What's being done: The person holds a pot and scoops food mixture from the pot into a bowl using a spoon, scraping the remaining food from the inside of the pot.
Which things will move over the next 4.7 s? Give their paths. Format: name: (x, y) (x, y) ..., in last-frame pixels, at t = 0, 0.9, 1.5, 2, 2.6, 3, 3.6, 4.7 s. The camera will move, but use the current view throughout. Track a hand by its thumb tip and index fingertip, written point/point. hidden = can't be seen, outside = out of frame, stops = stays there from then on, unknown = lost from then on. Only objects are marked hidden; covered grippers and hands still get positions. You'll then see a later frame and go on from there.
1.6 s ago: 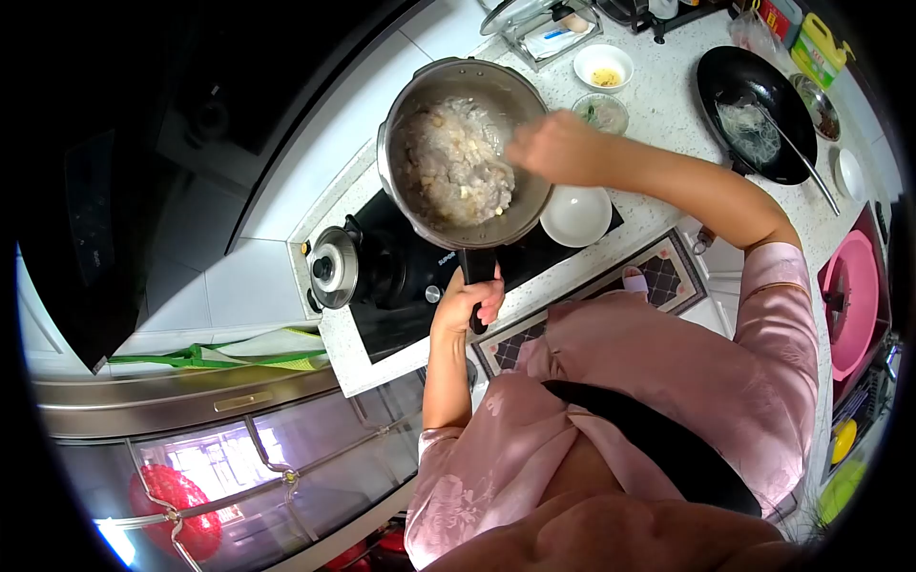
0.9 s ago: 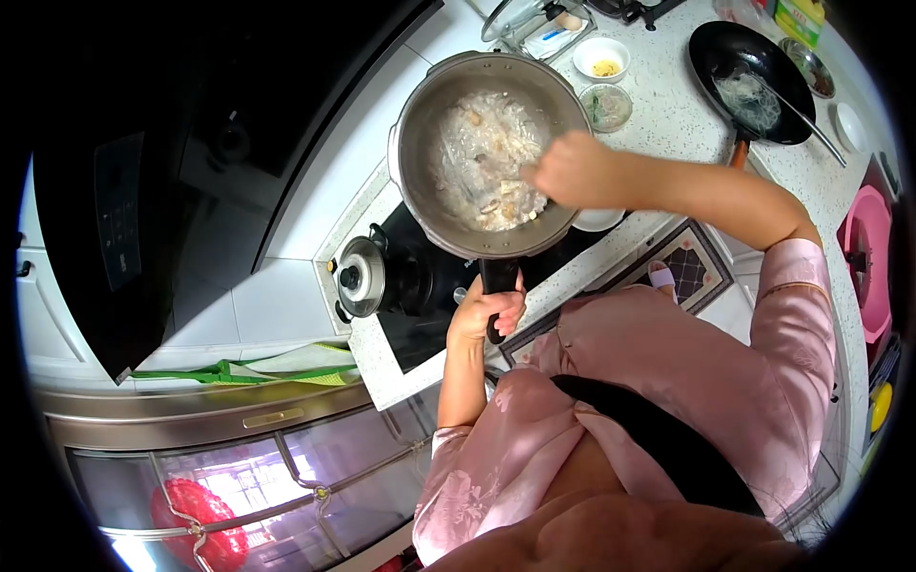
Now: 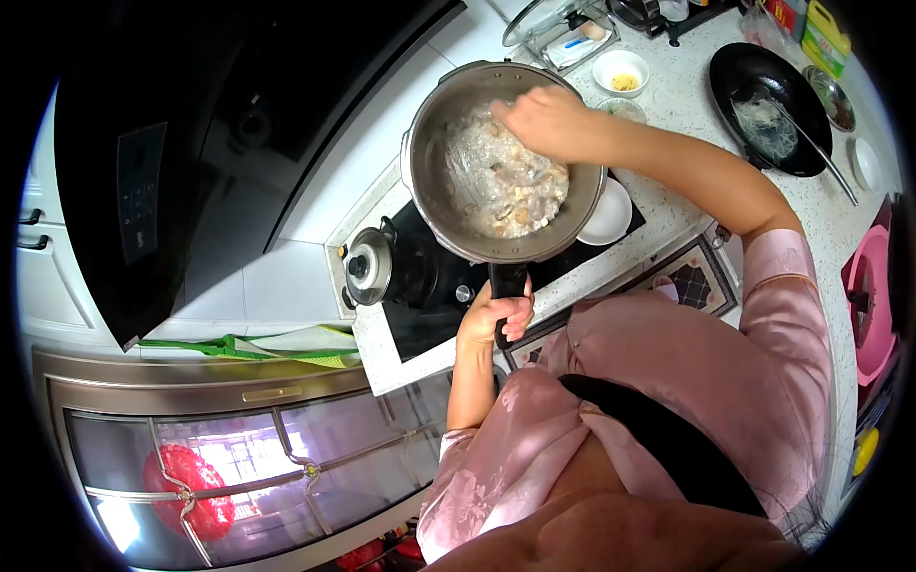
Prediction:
steel pressure cooker pot with black handle: (505, 163) (502, 166) (491, 169) (487, 176) (490, 178) (501, 187) (521, 192) (534, 185)
metal spoon: (488, 114) hidden hidden (494, 212) (509, 204) (501, 239) (540, 253) (566, 239)
left hand: (526, 306)/(524, 294) (529, 302)/(529, 290) (524, 310)/(526, 295) (525, 315)/(525, 298) (531, 307)/(526, 300) (518, 321)/(521, 307) (520, 322)/(520, 314) (554, 314)/(551, 312)
right hand: (523, 130)/(508, 120) (539, 211)/(541, 205) (520, 178)/(521, 171) (522, 223)/(533, 211) (536, 186)/(542, 190) (528, 243)/(521, 243) (567, 263)/(568, 262) (582, 244)/(588, 243)

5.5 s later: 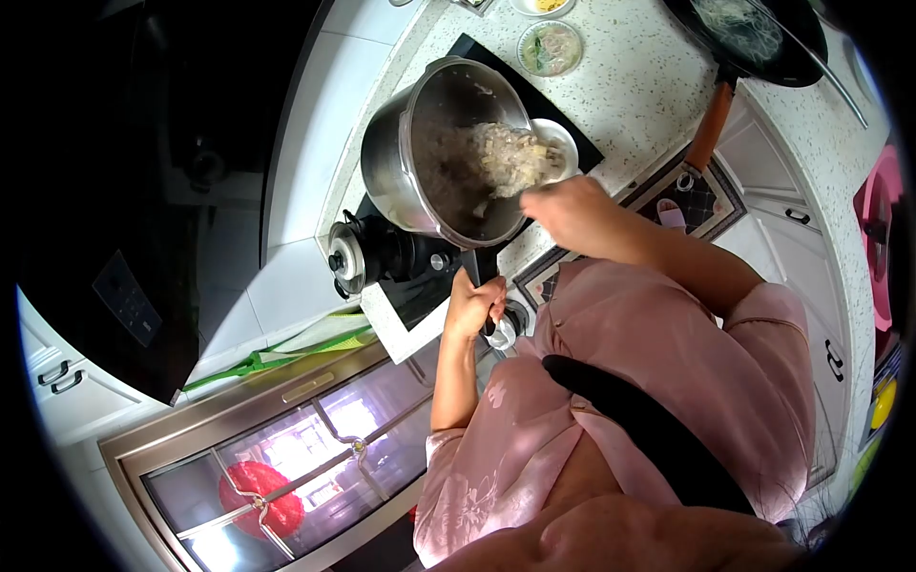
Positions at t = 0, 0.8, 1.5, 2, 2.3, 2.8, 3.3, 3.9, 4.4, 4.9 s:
metal spoon: (510, 207) hidden hidden hidden hidden (464, 106) (451, 99) (485, 130) (463, 122) (464, 103)
left hand: (501, 284)/(494, 289) (493, 290)/(489, 294) (492, 291)/(493, 280) (488, 297)/(487, 284) (487, 299)/(485, 293) (490, 299)/(488, 292) stops
right hand: (537, 214)/(539, 214) (478, 180)/(478, 182) (454, 168)/(455, 168) (446, 140)/(451, 141) (442, 101)/(459, 100) (467, 104)/(481, 103) (462, 99)/(478, 100) (516, 124)/(526, 137) (468, 129)/(478, 133) (468, 111)/(483, 123)

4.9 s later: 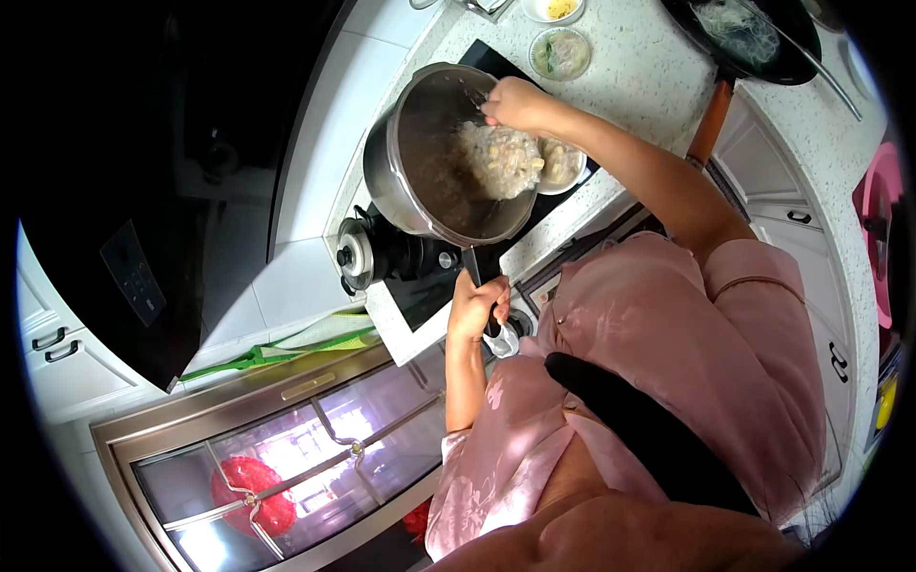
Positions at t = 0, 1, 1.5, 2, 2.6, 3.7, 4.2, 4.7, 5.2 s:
metal spoon: (478, 99) hidden hidden (522, 191) (531, 133) (475, 99) (534, 125) (486, 101) (473, 104)
right hand: (482, 107)/(495, 119) (456, 144)/(458, 146) (479, 151)/(482, 155) (550, 194)/(548, 186) (539, 138)/(550, 142) (509, 93)/(496, 90) (551, 122)/(547, 121) (519, 87)/(505, 88) (513, 88)/(494, 90)

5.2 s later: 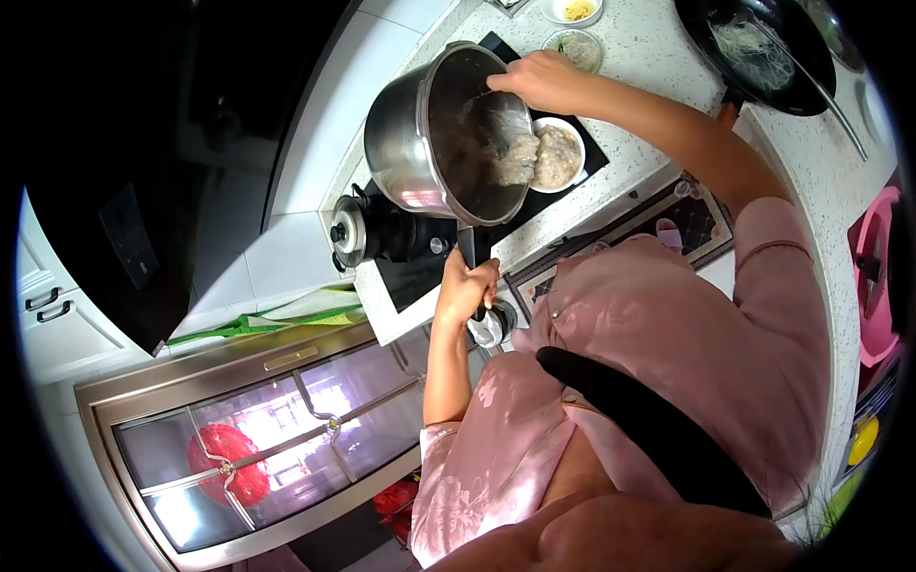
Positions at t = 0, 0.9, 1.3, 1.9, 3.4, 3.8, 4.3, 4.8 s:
steel pressure cooker pot with black handle: (451, 134) (451, 141) (454, 136) (455, 132) (440, 143) (438, 150) (428, 156) (410, 141)
metal spoon: (479, 97) (520, 99) (481, 84) (547, 132) (559, 157) (566, 148) (557, 155) (566, 162)
left hand: (494, 268)/(491, 263) (494, 265)/(489, 270) (494, 266)/(490, 261) (496, 263)/(493, 252) (480, 260)/(478, 262) (470, 267)/(465, 271) (457, 266)/(460, 258) (434, 228)/(446, 219)
right hand: (521, 85)/(501, 85) (551, 91)/(547, 89) (522, 85)/(502, 80) (574, 118)/(575, 115) (594, 169)/(601, 169) stops

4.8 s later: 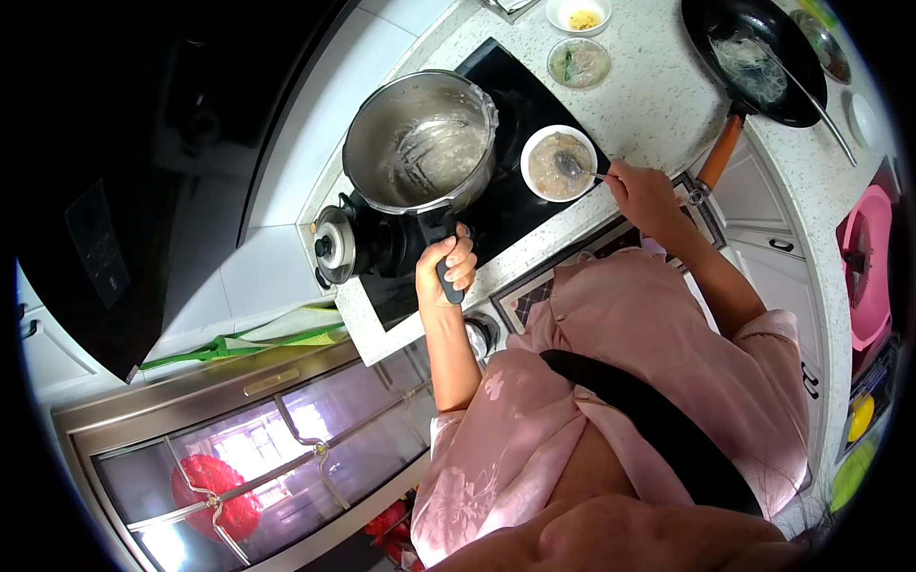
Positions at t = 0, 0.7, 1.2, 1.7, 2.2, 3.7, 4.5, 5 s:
steel pressure cooker pot with black handle: (421, 143) (435, 140) (436, 140) (445, 131) (451, 133) (464, 138) (461, 136) (456, 137)
metal spoon: (581, 170) (574, 170) (573, 162) (547, 140) (422, 98) hidden (438, 111) (434, 115)
left hand: (446, 239)/(459, 230) (460, 257)/(464, 250) (462, 248)/(467, 243) (478, 243)/(475, 241) (470, 252)/(468, 246) (466, 252)/(453, 258) (466, 253)/(460, 249) (467, 250)/(459, 248)
right hand: (609, 179)/(619, 180) (611, 182)/(616, 181) (609, 173)/(614, 175) (589, 145)/(599, 147) (458, 98)/(451, 86) (443, 111)/(434, 106) (462, 111)/(454, 109) (461, 120)/(455, 120)

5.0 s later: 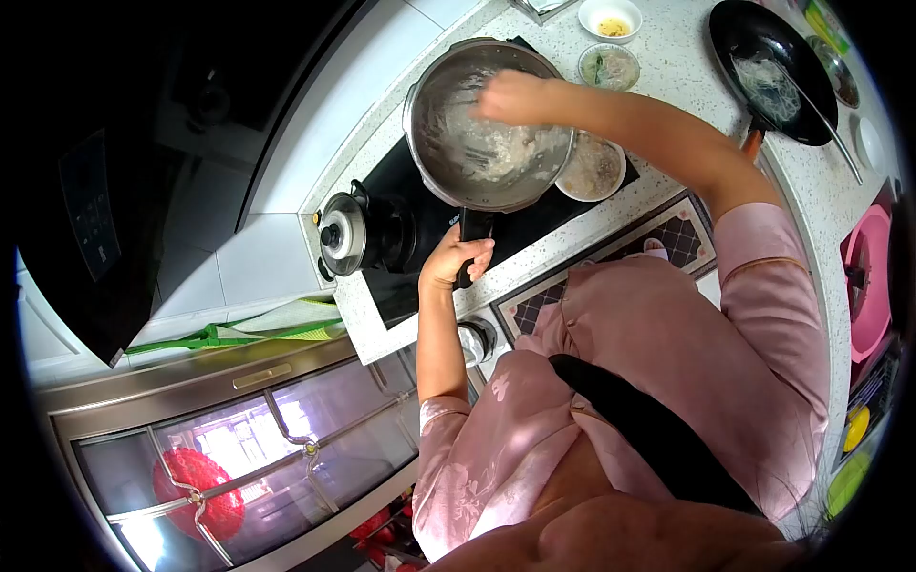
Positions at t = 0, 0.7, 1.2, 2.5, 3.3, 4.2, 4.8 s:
metal spoon: (467, 103) hidden hidden hidden (486, 157) (500, 135) (480, 123)
left hand: (493, 244)/(484, 241) (493, 242)/(482, 243) (492, 237)/(486, 236) (492, 240)/(483, 238) (498, 242)/(486, 241) (510, 238)/(499, 243) (515, 238)/(506, 240)
right hand: (494, 111)/(488, 110) (496, 125)/(489, 121) (468, 110)/(472, 105) (509, 117)/(511, 118) (514, 167)/(510, 165) (529, 142)/(524, 134) (500, 152)/(497, 149)

